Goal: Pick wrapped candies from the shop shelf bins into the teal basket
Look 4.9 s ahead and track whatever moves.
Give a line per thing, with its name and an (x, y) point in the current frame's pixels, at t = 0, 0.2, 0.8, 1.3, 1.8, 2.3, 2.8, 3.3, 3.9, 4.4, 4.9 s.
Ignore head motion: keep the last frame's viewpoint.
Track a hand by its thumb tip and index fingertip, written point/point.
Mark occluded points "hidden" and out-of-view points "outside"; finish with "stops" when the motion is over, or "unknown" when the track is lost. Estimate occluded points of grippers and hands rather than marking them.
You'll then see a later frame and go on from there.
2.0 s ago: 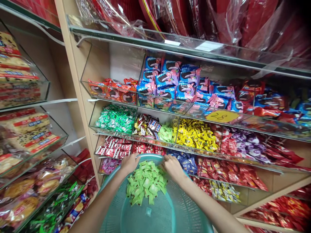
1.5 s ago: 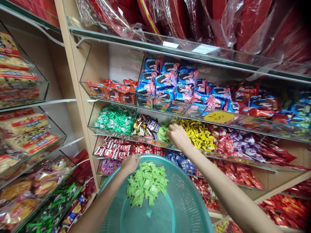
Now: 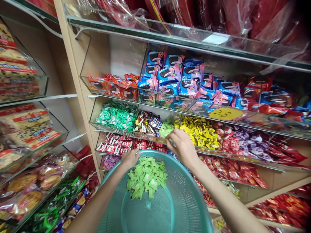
light green wrapped candy: (170, 140) (163, 167) (165, 172) (163, 171) (159, 168) hidden hidden hidden hidden hidden hidden
light green wrapped candy: hidden hidden hidden hidden hidden hidden hidden (169, 130) (161, 166) (164, 171) (162, 168)
right hand: (168, 140)/(168, 141) (165, 165)/(165, 167) (167, 176)/(169, 179) (164, 175)/(165, 177) (162, 172)/(162, 173) (164, 145)/(167, 146) (163, 135)/(165, 131) (169, 128)/(169, 129) (162, 165)/(161, 169) (169, 176)/(166, 178) (169, 178)/(165, 179)

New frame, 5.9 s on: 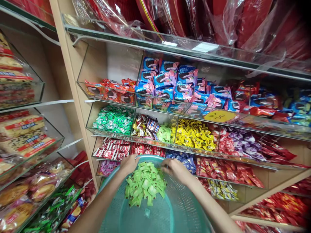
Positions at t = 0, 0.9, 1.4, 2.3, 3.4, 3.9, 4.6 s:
teal plastic basket: (152, 201) (152, 202) (151, 203) (151, 207) (151, 201) (152, 200) (152, 205)
light green wrapped candy: hidden hidden (166, 134) (160, 171) (157, 167) hidden hidden
right hand: (164, 168)/(162, 169) (165, 138)/(164, 137) (168, 137)/(167, 137) (163, 171)/(162, 172) (159, 167)/(160, 169) (167, 129)/(167, 131) (171, 129)/(170, 131)

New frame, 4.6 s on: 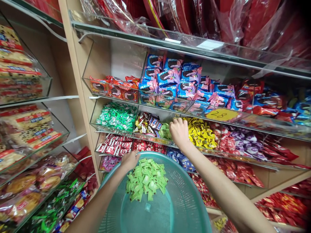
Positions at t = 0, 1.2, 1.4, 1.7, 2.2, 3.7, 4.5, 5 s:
teal plastic basket: (153, 199) (152, 198) (152, 198) (152, 197) (153, 195) (151, 192) stops
light green wrapped candy: (171, 127) (162, 167) (162, 168) (161, 169) hidden hidden hidden hidden
right hand: (173, 126)/(172, 128) (164, 166)/(164, 170) (164, 167)/(163, 171) (162, 168)/(162, 171) (165, 137)/(163, 137) (161, 126)/(158, 120) (162, 132)/(163, 133) (162, 134)/(163, 134)

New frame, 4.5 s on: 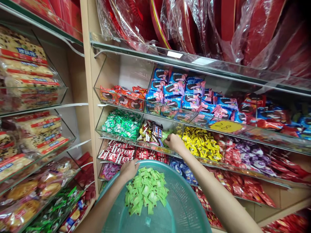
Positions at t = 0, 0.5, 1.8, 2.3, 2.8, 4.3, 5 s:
teal plastic basket: (153, 205) (153, 205) (153, 215) (154, 216) (154, 217) (156, 209) (154, 209)
light green wrapped candy: (166, 139) (165, 140) (152, 187) (156, 184) (164, 182) hidden hidden
left hand: (139, 163)/(139, 161) (139, 163)/(139, 161) (143, 165)/(142, 163) (145, 165)/(144, 163) (146, 165)/(145, 162) (145, 162)/(144, 160) (141, 163)/(140, 162)
right hand: (167, 140)/(167, 142) (166, 142)/(166, 143) (154, 190)/(153, 194) (159, 189)/(157, 191) (168, 182)/(166, 184) (166, 148)/(166, 149) (168, 138)/(167, 139)

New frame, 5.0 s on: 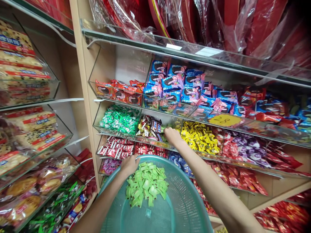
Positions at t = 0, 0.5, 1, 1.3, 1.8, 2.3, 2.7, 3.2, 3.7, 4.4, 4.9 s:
light green wrapped candy: hidden (170, 132) (161, 161) (161, 165) (161, 166) hidden hidden hidden hidden hidden hidden
light green wrapped candy: hidden hidden hidden hidden hidden hidden hidden hidden hidden (171, 134) (157, 163)
right hand: (167, 133)/(165, 134) (171, 130)/(170, 131) (166, 159)/(165, 161) (166, 164)/(165, 165) (164, 165)/(164, 166) (158, 168)/(159, 170) (166, 146)/(166, 147) (171, 134)/(171, 137) (174, 134)/(171, 137) (171, 134)/(171, 135) (162, 159)/(161, 161)

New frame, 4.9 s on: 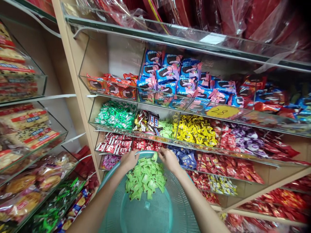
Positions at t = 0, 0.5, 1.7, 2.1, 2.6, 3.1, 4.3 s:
light green wrapped candy: hidden hidden hidden hidden hidden (171, 128) (143, 164)
right hand: (160, 153)/(158, 155) (163, 157)/(161, 157) (154, 160)/(155, 161) (170, 133)/(169, 134) (173, 133)/(172, 134) (174, 132)/(172, 134) (144, 162)/(143, 165)

